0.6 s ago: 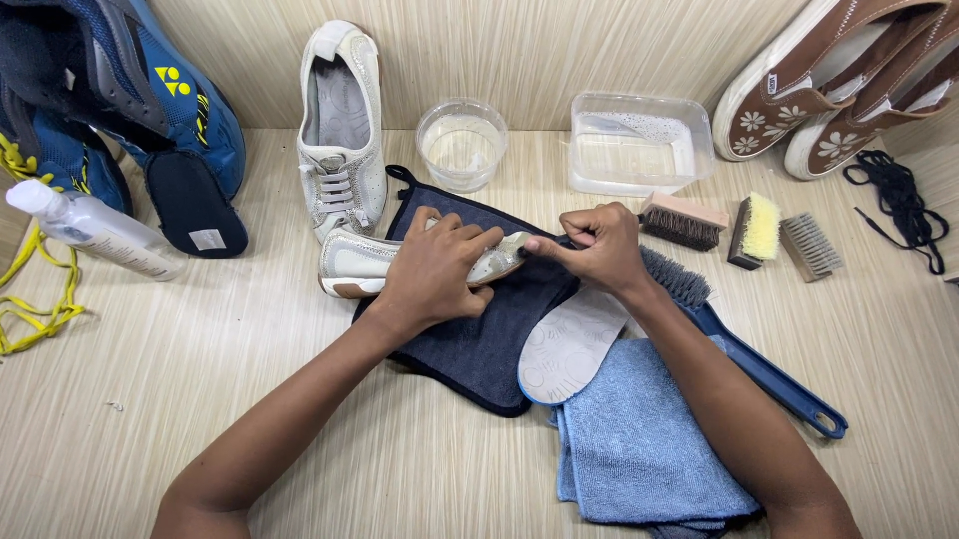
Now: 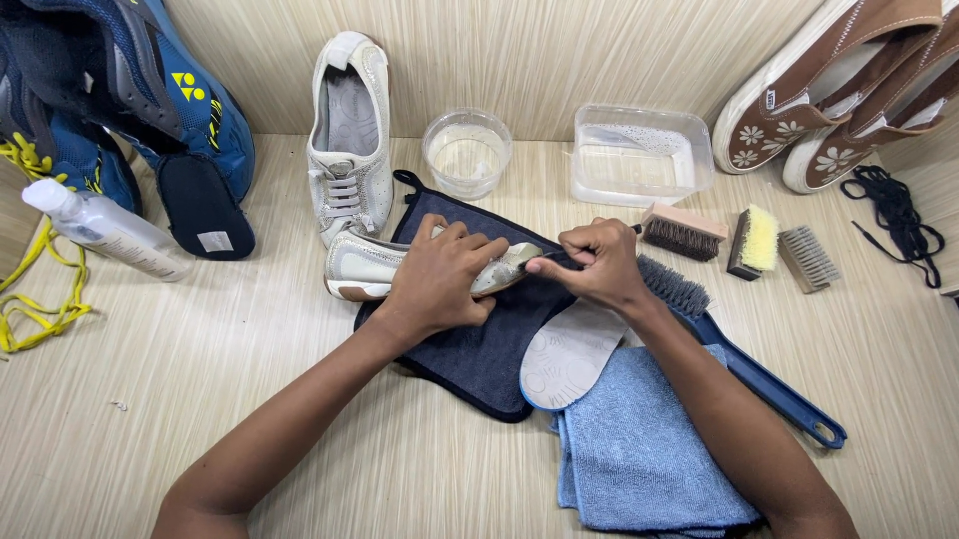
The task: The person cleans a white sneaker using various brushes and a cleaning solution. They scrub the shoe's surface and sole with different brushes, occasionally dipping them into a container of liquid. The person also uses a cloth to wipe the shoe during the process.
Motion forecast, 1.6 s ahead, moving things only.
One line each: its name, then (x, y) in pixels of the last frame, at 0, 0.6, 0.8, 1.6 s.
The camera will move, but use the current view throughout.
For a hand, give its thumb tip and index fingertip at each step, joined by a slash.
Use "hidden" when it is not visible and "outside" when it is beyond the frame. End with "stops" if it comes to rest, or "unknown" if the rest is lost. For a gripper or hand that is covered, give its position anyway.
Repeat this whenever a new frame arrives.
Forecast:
right hand: (526, 259)/(593, 269) (526, 261)/(593, 272) (538, 250)/(599, 259) (541, 243)/(609, 254)

